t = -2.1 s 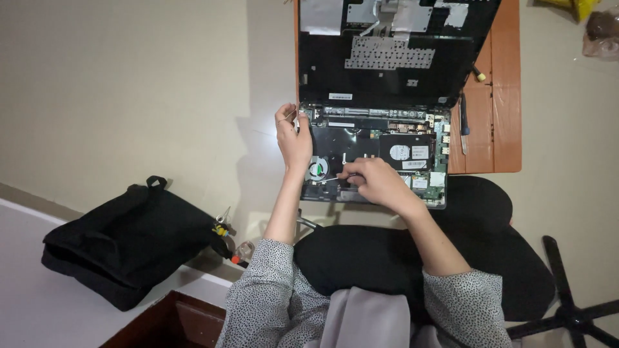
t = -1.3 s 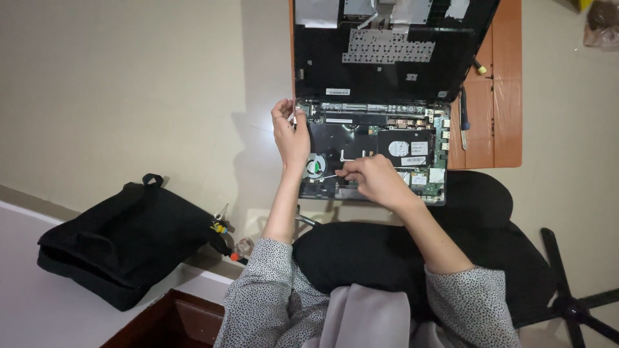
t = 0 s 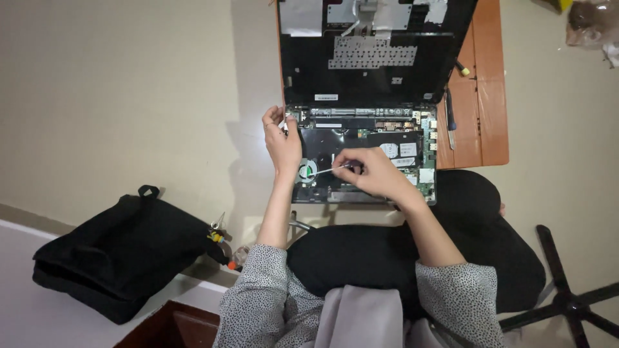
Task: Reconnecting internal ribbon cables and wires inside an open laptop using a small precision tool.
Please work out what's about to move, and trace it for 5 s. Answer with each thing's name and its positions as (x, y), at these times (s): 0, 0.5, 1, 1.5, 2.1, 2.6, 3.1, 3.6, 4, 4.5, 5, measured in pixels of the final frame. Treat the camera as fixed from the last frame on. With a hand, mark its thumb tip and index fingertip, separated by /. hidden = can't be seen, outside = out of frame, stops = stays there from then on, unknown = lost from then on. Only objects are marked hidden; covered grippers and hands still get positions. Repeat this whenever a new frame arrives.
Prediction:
small precision screwdriver with purple handle: (335, 169) (331, 177) (330, 183) (329, 178) (331, 173) stops
left hand: (291, 117)/(277, 108) (298, 134)/(294, 127) (317, 174)/(311, 172) (311, 173)/(307, 173) (313, 171)/(308, 173) (312, 171)/(310, 173) (311, 170)/(309, 175) (314, 173)/(310, 176) (315, 174)/(311, 178) (312, 171)/(310, 177) (312, 170)/(306, 175)
right hand: (337, 175)/(339, 171) (335, 175)/(347, 180) (334, 181)/(344, 183) (334, 177)/(343, 180) (338, 171)/(342, 175) (338, 172)/(341, 175) (339, 173)/(342, 176) (341, 174)/(344, 178) (343, 175)/(345, 179) (340, 171)/(339, 172) (347, 174)/(339, 175)

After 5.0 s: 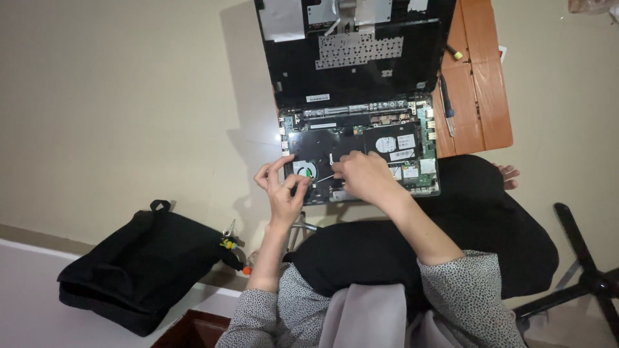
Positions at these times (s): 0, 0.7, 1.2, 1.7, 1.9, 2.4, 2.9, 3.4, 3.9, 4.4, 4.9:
small precision screwdriver with purple handle: (333, 176) (333, 177) (333, 178) (333, 177) (339, 162) (402, 138) (370, 161) (363, 161) stops
left hand: (311, 176)/(306, 181) (305, 178)/(311, 184) (306, 176)/(311, 184) (309, 179)/(311, 186) (308, 179)/(310, 185) (304, 175)/(302, 164) (303, 171)/(302, 162) (305, 171)/(303, 161) (308, 173)/(301, 159) stops
right hand: (347, 175)/(340, 177) (351, 174)/(341, 178) (348, 175)/(338, 180) (348, 174)/(339, 176) (356, 163)/(349, 161) (404, 147)/(405, 143) (372, 173)/(373, 165) (371, 173)/(371, 170) (368, 172)/(371, 166) stops

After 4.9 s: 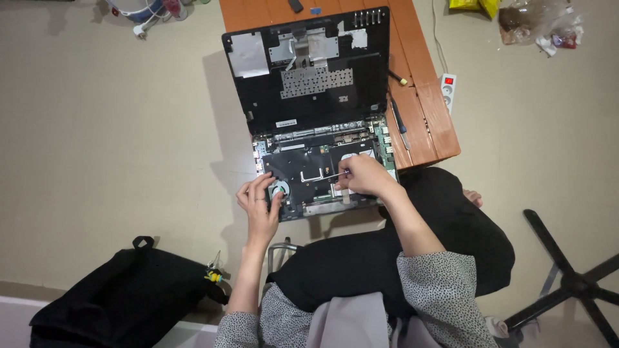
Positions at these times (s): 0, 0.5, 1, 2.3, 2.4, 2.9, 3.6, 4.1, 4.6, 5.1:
left hand: (284, 190)/(277, 178) (291, 193)/(286, 182) (328, 204)/(331, 189) (328, 204)/(336, 191) (327, 203)/(336, 192) (321, 207)/(333, 188) (322, 205)/(335, 187) (322, 208)/(337, 187) (338, 215)/(340, 189) (348, 218)/(331, 190)

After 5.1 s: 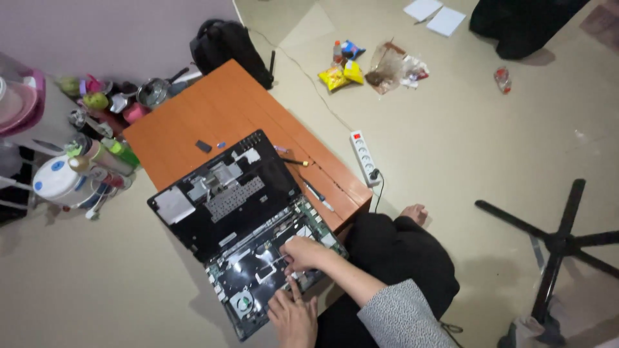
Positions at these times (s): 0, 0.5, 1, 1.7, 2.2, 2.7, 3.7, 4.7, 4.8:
small precision screwdriver with purple handle: (278, 259) (281, 256) (274, 259) (303, 205) (356, 192) (305, 221) (317, 241) stops
left hand: (315, 300)/(288, 279) (318, 298)/(294, 278) (317, 291)/(287, 276) (312, 282)/(297, 282) (296, 290)/(298, 288) (294, 295)/(292, 283) (283, 293)/(285, 282) stops
right hand: (290, 275)/(296, 263) (297, 270)/(298, 261) (289, 272)/(293, 263) (305, 211)/(297, 206) (350, 207)/(343, 200) (309, 226)/(311, 218) (322, 255)/(321, 248) (328, 253)/(326, 251) (327, 251)/(326, 250)

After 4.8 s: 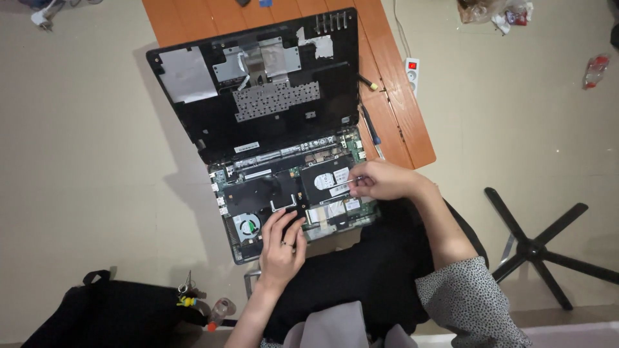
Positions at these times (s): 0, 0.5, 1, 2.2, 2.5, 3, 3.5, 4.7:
left hand: (300, 231)/(303, 219) (299, 228)/(304, 218) (299, 227)/(304, 218) (293, 220)/(292, 203) (320, 207)/(309, 193) (342, 197)/(324, 194) stops
right hand: (358, 194)/(356, 191) (356, 194)/(360, 190) (356, 190)/(359, 187) (353, 187)/(358, 185) stops

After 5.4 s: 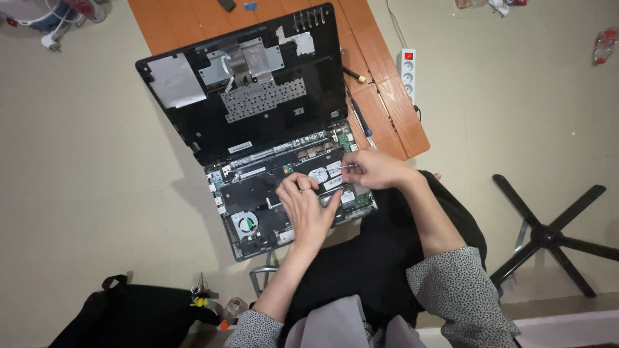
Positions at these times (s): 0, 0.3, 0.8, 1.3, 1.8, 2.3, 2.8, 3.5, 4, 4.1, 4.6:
small precision screwdriver with purple handle: (341, 167) (342, 167) (353, 158) (351, 177) (341, 190) (345, 190) (361, 183) (345, 183) (346, 173) (348, 168) (349, 167)
left hand: (342, 194)/(317, 189) (342, 194)/(317, 188) (339, 193)/(315, 185) (332, 195)/(316, 188) (329, 196)/(318, 190) (310, 198)/(308, 194) (309, 198)/(313, 200) (327, 202)/(329, 196) stops
right hand: (347, 180)/(351, 178) (348, 180)/(352, 178) (354, 149)/(346, 155) (362, 171)/(360, 165) (352, 190)/(351, 192) (356, 197)/(350, 201) (361, 187)/(358, 188) (355, 182)/(345, 182) (348, 186)/(349, 181) (348, 185)/(351, 181) (350, 184)/(353, 184)

